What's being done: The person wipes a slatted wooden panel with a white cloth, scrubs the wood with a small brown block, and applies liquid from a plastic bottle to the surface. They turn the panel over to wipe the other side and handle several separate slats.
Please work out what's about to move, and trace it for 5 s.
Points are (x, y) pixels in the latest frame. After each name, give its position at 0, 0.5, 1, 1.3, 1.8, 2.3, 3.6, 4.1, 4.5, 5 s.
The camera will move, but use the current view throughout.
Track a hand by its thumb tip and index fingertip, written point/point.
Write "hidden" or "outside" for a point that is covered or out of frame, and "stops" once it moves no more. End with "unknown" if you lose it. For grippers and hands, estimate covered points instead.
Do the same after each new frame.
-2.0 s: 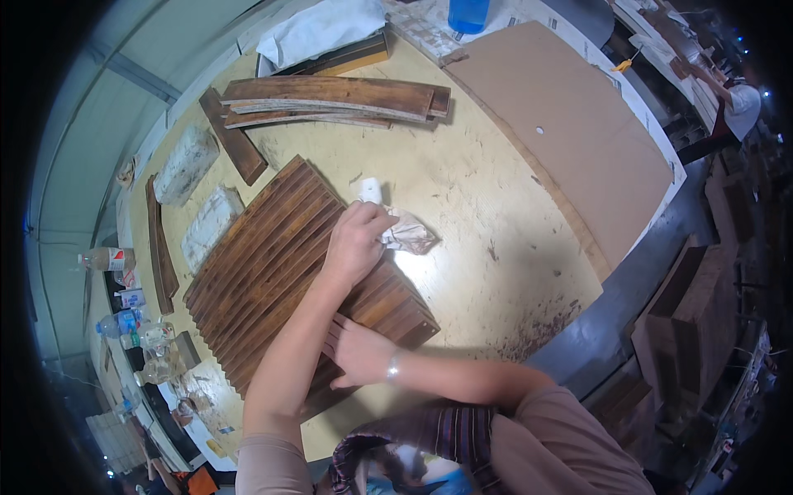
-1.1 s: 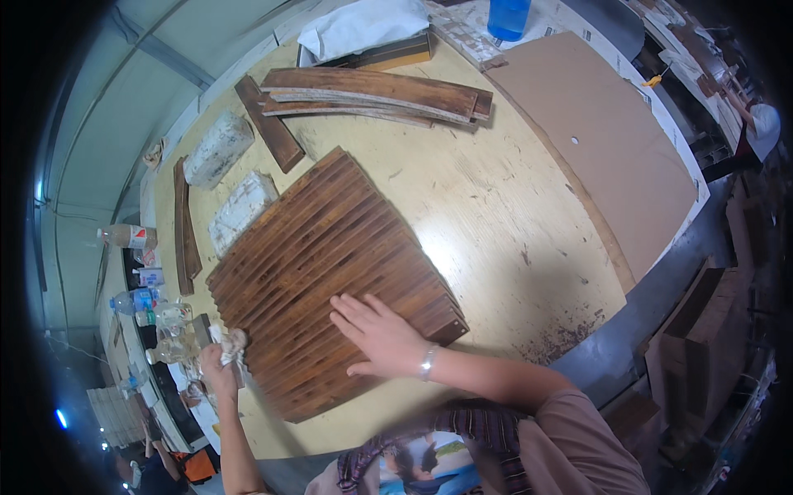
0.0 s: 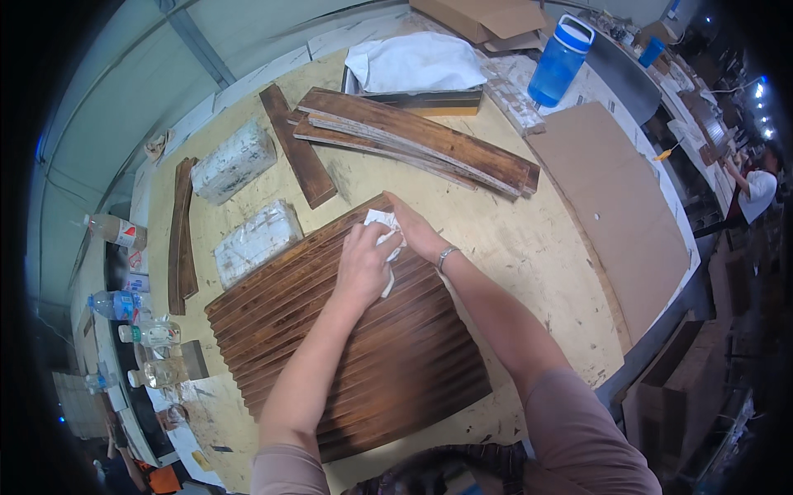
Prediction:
stained white cloth: (385, 241) (388, 237) (380, 230) (338, 244) (229, 305) (296, 270) (241, 313) stops
left hand: (381, 257)/(401, 237) (379, 262)/(403, 240) (378, 240)/(383, 203) (343, 252)/(340, 223) (226, 315)/(216, 292) (303, 268)/(304, 243) (281, 294)/(268, 284) stops

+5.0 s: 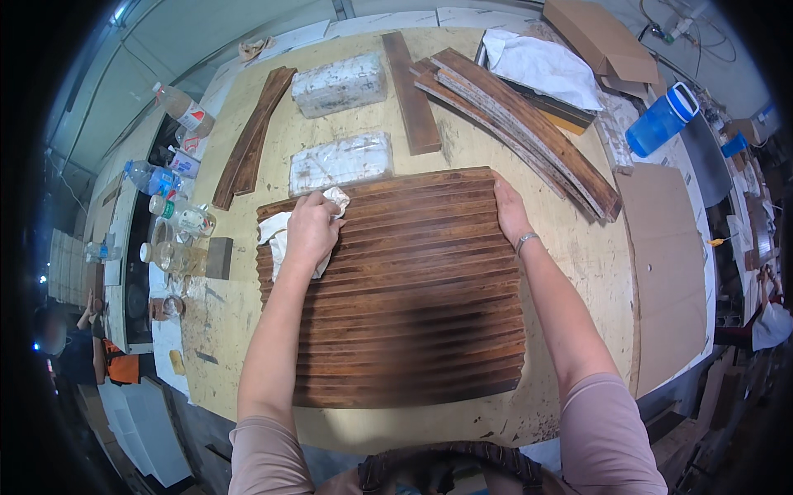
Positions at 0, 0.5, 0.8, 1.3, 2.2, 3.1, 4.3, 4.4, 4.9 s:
stained white cloth: (290, 231) (292, 231) (289, 232) (287, 230) (307, 341) (271, 375) stops
thin grey metal blade: (206, 358) (206, 358) (206, 358) (206, 358) (206, 358) hidden (333, 228) stops
left hand: (339, 223)/(336, 214) (340, 223)/(338, 213) (334, 221)/(334, 213) (341, 223)/(335, 218) (278, 365)/(280, 354) (213, 351)/(213, 346) (334, 227)/(345, 218) (334, 223)/(348, 218) (330, 220)/(350, 218)

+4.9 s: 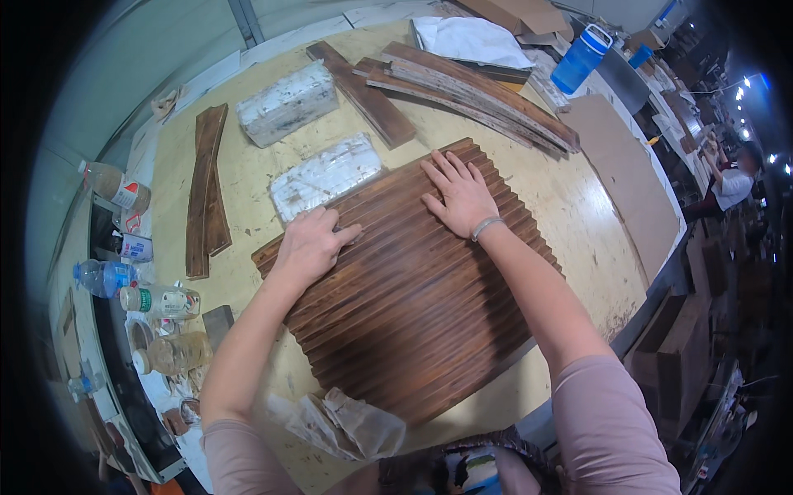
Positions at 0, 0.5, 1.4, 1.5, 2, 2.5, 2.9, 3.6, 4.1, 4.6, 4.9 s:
small yellow-brown sponge block: (222, 469) (222, 469) (222, 469) (222, 469) (222, 469) (213, 412) (357, 216) (340, 232) (360, 224) (262, 328) (271, 389)
thin grey metal blade: (351, 240) (357, 232) (279, 342) (284, 370) (287, 393) stops
left hand: (338, 238)/(360, 227) (350, 230)/(360, 217) (276, 353)/(275, 344) (272, 374)/(268, 365) (221, 474)/(217, 476) (222, 418)/(202, 408) (341, 229)/(350, 199) (321, 226)/(341, 215) (344, 234)/(350, 206) (269, 338)/(252, 328) (259, 404)/(245, 398)

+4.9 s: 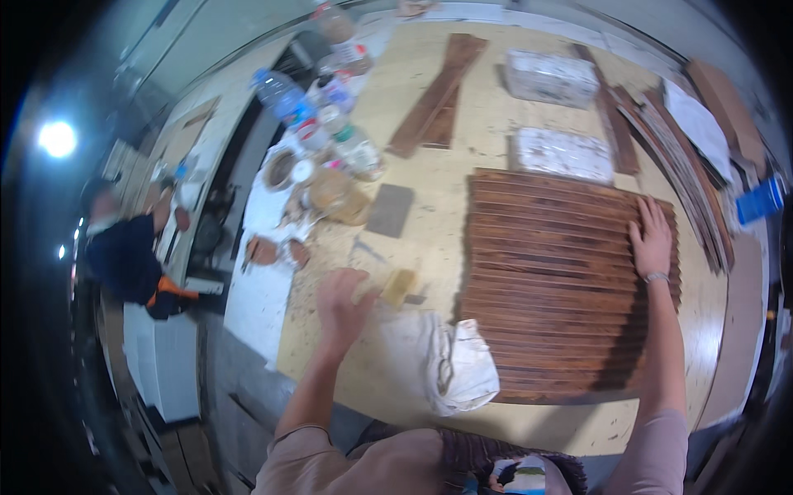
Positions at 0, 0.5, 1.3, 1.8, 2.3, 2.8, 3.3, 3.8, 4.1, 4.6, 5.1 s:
narrow brown-stained scraper: hidden (251, 257) (284, 232) (536, 182) (558, 197) (566, 202) (567, 205) (561, 204) (562, 202) (557, 193) (270, 263)
left hand: (370, 292)/(363, 279) (249, 277)/(241, 267) (288, 252)/(295, 256) (513, 180)/(520, 178) (553, 176)/(561, 173) (566, 185)/(574, 183) (566, 187)/(576, 187) (554, 184)/(565, 184) (556, 185)/(567, 185) (543, 175)/(553, 174) (257, 271)/(255, 265)

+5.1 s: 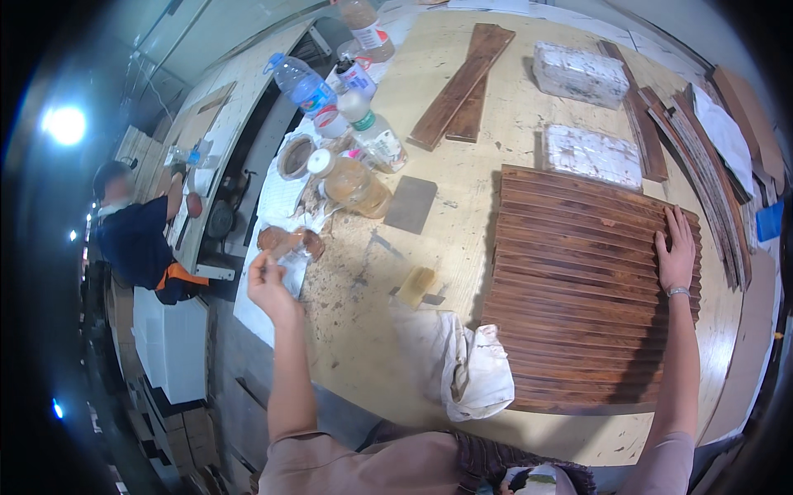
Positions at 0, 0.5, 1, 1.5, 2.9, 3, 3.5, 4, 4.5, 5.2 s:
stained white cloth: (461, 364) (461, 364) (461, 364) (461, 364) (471, 368) (469, 369) (600, 220) (579, 196) (564, 198) (576, 186)
narrow brown-stained scraper: (285, 249) (263, 252) (264, 256) (267, 254) hidden hidden hidden hidden hidden hidden
left hand: (271, 257)/(269, 251) (257, 251)/(255, 247) (258, 263)/(258, 259) (259, 258)/(261, 254) (465, 402)/(477, 355) (464, 396)/(473, 358) (619, 212)/(625, 197) (604, 213)/(611, 214) (576, 193)/(585, 189) (596, 227)/(610, 213)

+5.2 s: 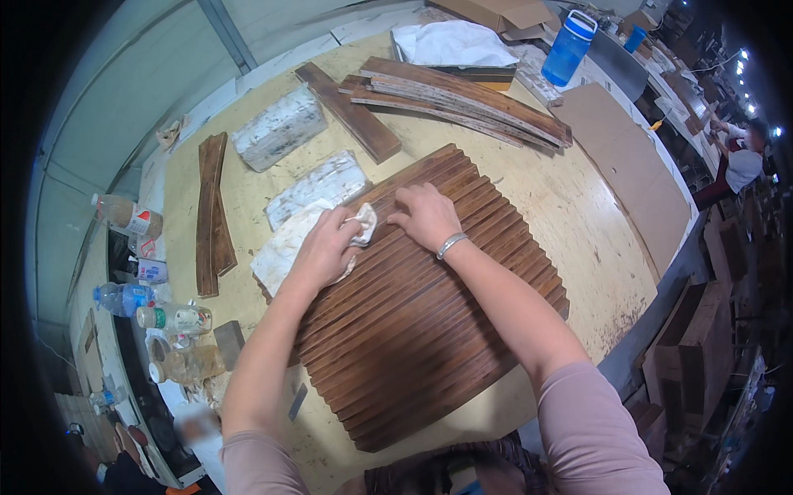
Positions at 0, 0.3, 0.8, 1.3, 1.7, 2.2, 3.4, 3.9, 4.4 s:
stained white cloth: (305, 245) (312, 237) (293, 248) (290, 244) (267, 262) (323, 242) hidden hidden (271, 291)
left hand: (357, 250)/(356, 232) (367, 241)/(371, 228) (338, 261)/(343, 252) (328, 251)/(330, 245) (249, 214)/(250, 212) (325, 256)/(336, 244) (281, 255)/(288, 247) (281, 276)/(283, 266) (250, 262)/(242, 238)
right hand: (391, 219)/(401, 204) (388, 217)/(397, 203) (388, 218)/(400, 208) (390, 218)/(402, 209) (385, 217)/(394, 204) (378, 223)/(387, 212) (438, 167)/(457, 159) (436, 166)/(445, 170) (413, 196)/(428, 156)

